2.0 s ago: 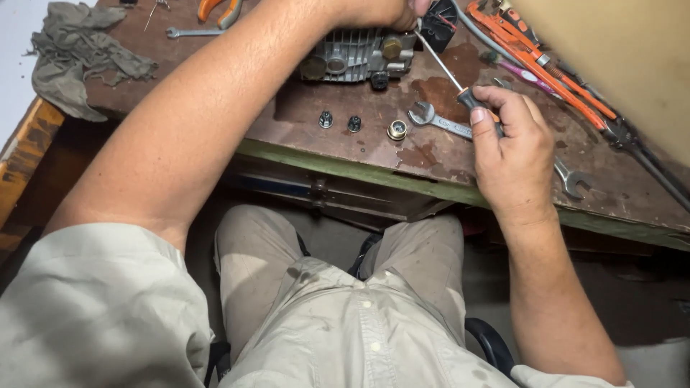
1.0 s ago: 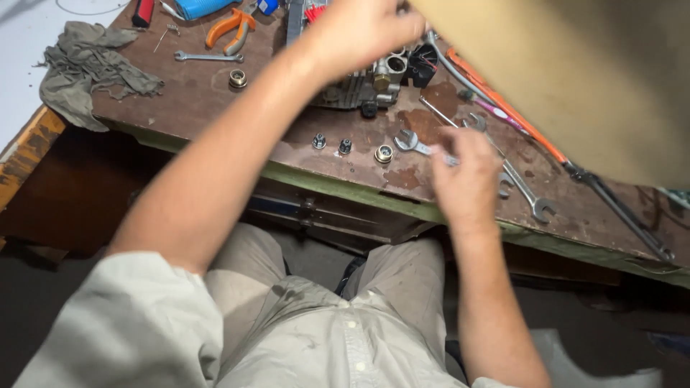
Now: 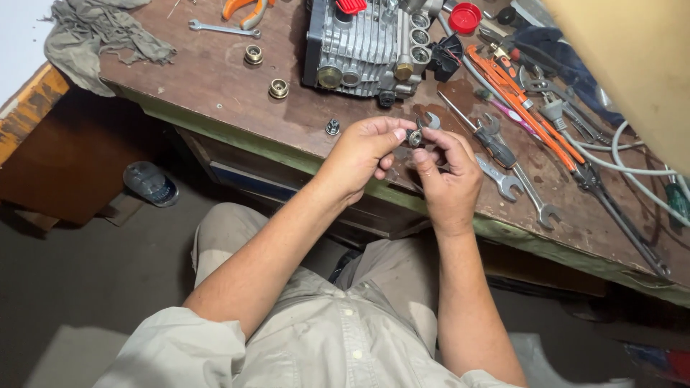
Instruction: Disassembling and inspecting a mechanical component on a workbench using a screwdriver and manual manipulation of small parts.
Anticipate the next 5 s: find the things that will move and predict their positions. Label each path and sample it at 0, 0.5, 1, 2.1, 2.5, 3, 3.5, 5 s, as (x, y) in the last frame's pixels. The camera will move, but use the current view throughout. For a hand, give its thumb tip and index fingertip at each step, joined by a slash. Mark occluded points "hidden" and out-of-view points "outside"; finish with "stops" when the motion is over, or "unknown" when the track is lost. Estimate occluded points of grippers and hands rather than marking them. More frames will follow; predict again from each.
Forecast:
small black and metal valve: (414, 138) (414, 142) (417, 148) (412, 148) (411, 147) (413, 146) (414, 148) (393, 146)
left hand: (406, 131)/(415, 123) (408, 139)/(414, 129) (408, 144)/(417, 137) (404, 138)/(413, 136) (404, 137)/(416, 137) (403, 138)/(415, 134) (408, 144)/(418, 138) (395, 158)/(397, 140)
right hand: (417, 147)/(427, 129) (416, 145)/(422, 133) (430, 139)/(422, 140) (418, 152)/(420, 141) (417, 149)/(419, 139) (417, 148)/(419, 137) (421, 147)/(422, 141) (509, 167)/(514, 155)

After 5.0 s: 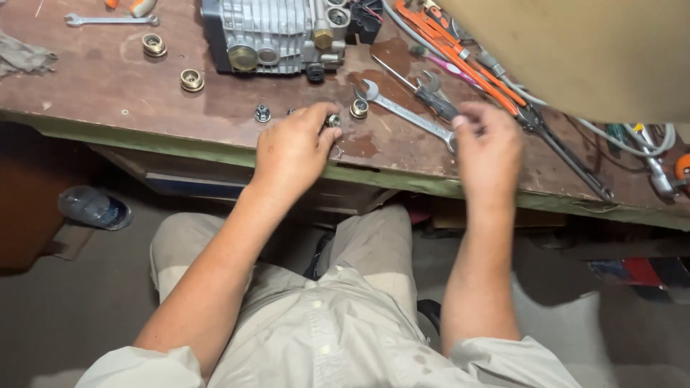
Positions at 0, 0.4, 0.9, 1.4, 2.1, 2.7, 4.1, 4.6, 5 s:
grey and orange screwdriver: (425, 95) (446, 83) (393, 149) (381, 151) (377, 153) (377, 160) (379, 161) (400, 147) (430, 144)
left hand: (337, 133)/(336, 114) (339, 134)/(337, 112) (344, 135)/(337, 119) (346, 137)/(336, 121) (346, 136)/(335, 121) (343, 134)/(335, 119) (339, 132)/(322, 103) (355, 132)/(321, 123) (349, 131)/(325, 122)
right hand: (453, 122)/(457, 108) (452, 100)/(468, 85) (415, 158)/(440, 138) (401, 160)/(417, 142) (391, 168)/(402, 149) (389, 175)/(398, 158) (392, 180)/(404, 161) (426, 154)/(436, 147) (461, 144)/(467, 144)

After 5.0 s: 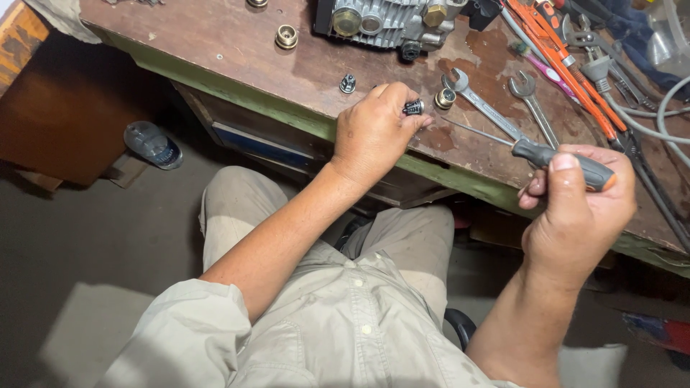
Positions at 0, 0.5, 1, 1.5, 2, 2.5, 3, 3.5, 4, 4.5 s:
grey and orange screwdriver: (528, 151) (490, 169) (474, 179) (477, 166) (479, 171) (478, 173) (478, 175) (482, 172) (483, 170) (493, 166)
left hand: (429, 120)/(407, 107) (400, 121)/(400, 114) (411, 118)/(408, 111) (405, 120)/(418, 105) (407, 119)/(399, 124) (407, 119)/(407, 114) (410, 114)/(403, 126) (406, 116)/(401, 129) (412, 123)/(414, 112) (425, 130)/(402, 116)
right hand: (563, 158)/(569, 159) (512, 189)/(531, 176) (436, 138)/(437, 127) (436, 137)/(432, 130) (439, 140)/(436, 134) (436, 144)/(433, 138) (435, 143)/(437, 137) (437, 142)/(438, 138) (442, 144)/(440, 137) (449, 134)/(445, 130)

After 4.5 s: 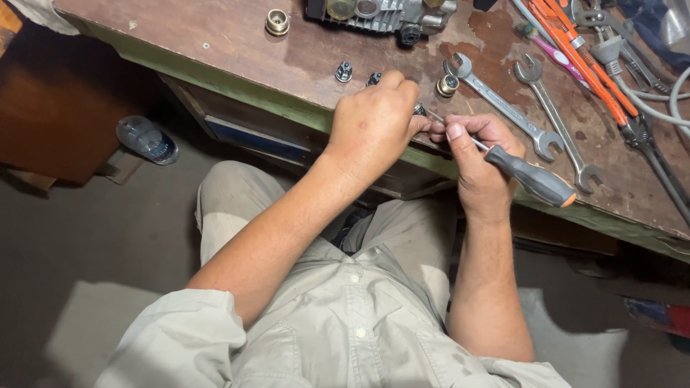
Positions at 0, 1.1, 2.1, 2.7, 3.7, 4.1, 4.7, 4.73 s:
left hand: (426, 120)/(402, 106) (427, 122)/(403, 105) (422, 118)/(407, 110) (424, 120)/(406, 112) (425, 121)/(406, 113) (428, 122)/(408, 110) (415, 109)/(406, 113) (416, 108)/(406, 113)

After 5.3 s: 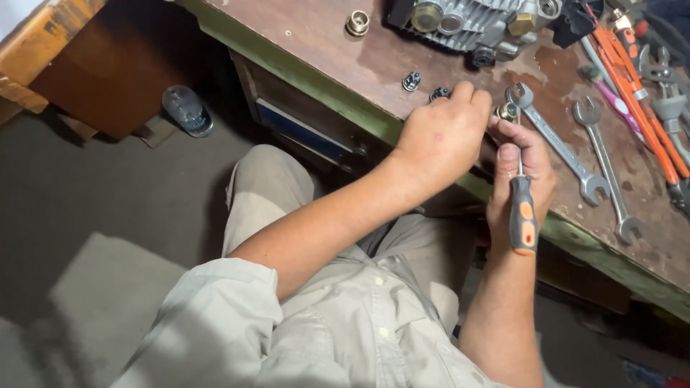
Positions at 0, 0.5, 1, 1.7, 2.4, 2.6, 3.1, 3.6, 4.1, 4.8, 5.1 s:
grey and orange screwdriver: (521, 186) (553, 190) (487, 158) (463, 153) (469, 141) (477, 132) (474, 135) (473, 141) (466, 145) stops
left hand: (471, 122)/(475, 117) (410, 89)/(438, 72) (409, 90)/(418, 75) stops
right hand: (510, 140)/(500, 125) (534, 147)/(519, 126) (444, 120)/(447, 114) (428, 115)/(426, 112) (431, 109)/(430, 108) (438, 100)/(434, 104) (439, 106)/(433, 105) (437, 107)/(431, 105) (433, 110)/(431, 106) stops

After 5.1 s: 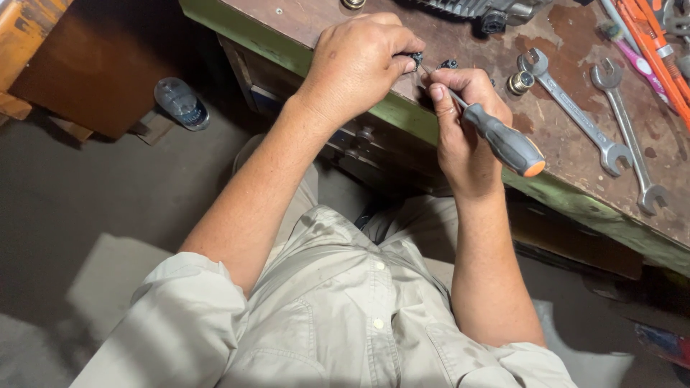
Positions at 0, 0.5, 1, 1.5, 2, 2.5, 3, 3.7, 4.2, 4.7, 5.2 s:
grey and orange screwdriver: (477, 116) (476, 124) (546, 128) (603, 83) (582, 86) (585, 90) (590, 91) (598, 94) (591, 56) stops
left hand: (412, 65)/(420, 47) (408, 64)/(421, 45) (415, 68)/(418, 53) (410, 64)/(422, 43) (411, 63)/(407, 60) (412, 49)/(421, 45) (424, 63)/(428, 52) (428, 64)/(417, 50) (428, 74)/(431, 54) outside outside/(117, 20)
right hand: (437, 84)/(433, 79) (437, 87)/(435, 84) (494, 99)/(476, 105) (596, 113)/(596, 120) (587, 118)/(594, 113) (590, 117)/(594, 110) (584, 116)/(592, 105) (586, 139)/(593, 107) (586, 127)/(576, 103) (588, 103)/(592, 90) (639, 121)/(617, 100)

